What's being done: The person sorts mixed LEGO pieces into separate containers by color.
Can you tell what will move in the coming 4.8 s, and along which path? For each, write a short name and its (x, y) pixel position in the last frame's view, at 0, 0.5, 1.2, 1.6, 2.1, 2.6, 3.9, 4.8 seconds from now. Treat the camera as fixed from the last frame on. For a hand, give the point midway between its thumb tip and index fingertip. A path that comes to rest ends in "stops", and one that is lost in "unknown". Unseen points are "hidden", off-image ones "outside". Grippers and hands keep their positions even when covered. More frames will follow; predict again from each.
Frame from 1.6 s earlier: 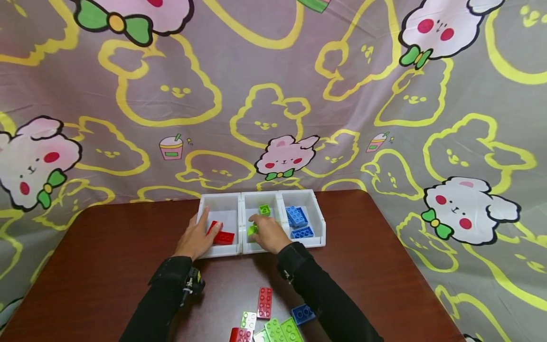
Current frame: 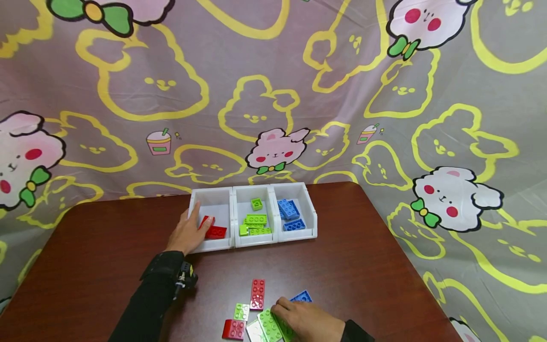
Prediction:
long lime green brick: (284, 328) (269, 268) (251, 225) (251, 225) (258, 226) stops
blue brick: (301, 299) (301, 299) (301, 299) (301, 299) (301, 299) (295, 303) (289, 221) (290, 223)
right hand: (269, 334) (260, 269) (250, 221) (249, 223) (274, 272) (291, 305) (291, 222) (248, 299)

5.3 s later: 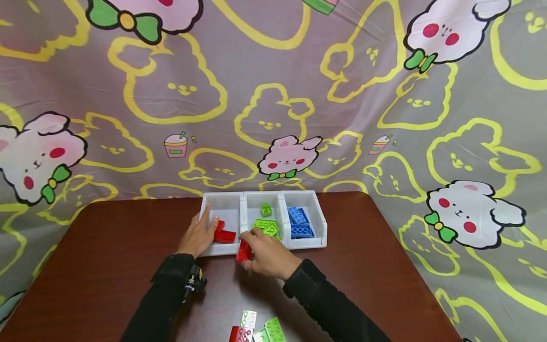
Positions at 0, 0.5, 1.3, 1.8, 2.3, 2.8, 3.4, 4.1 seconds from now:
long red brick: (244, 250) (226, 226) (231, 216) stops
small lime green brick: (249, 319) (249, 319) (249, 319) (249, 319) (249, 319) (251, 317) (262, 259) (256, 211)
left hand: (209, 211) (207, 211) (207, 211) (207, 211) (210, 211) (253, 294) (266, 255) (255, 216)
right hand: (236, 251) (222, 223) (270, 196) (306, 195) stops

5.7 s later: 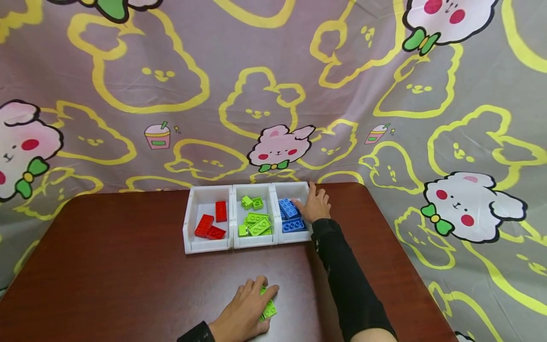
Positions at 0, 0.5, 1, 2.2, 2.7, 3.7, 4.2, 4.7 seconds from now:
long lime green brick: (268, 304) (258, 234) (246, 215) stops
smooth lime green brick: (249, 326) (249, 326) (249, 326) (257, 305) (255, 240) (255, 214) stops
left hand: (272, 308) (258, 232) (247, 214) (261, 305) (257, 240) (255, 221) (240, 316) unknown

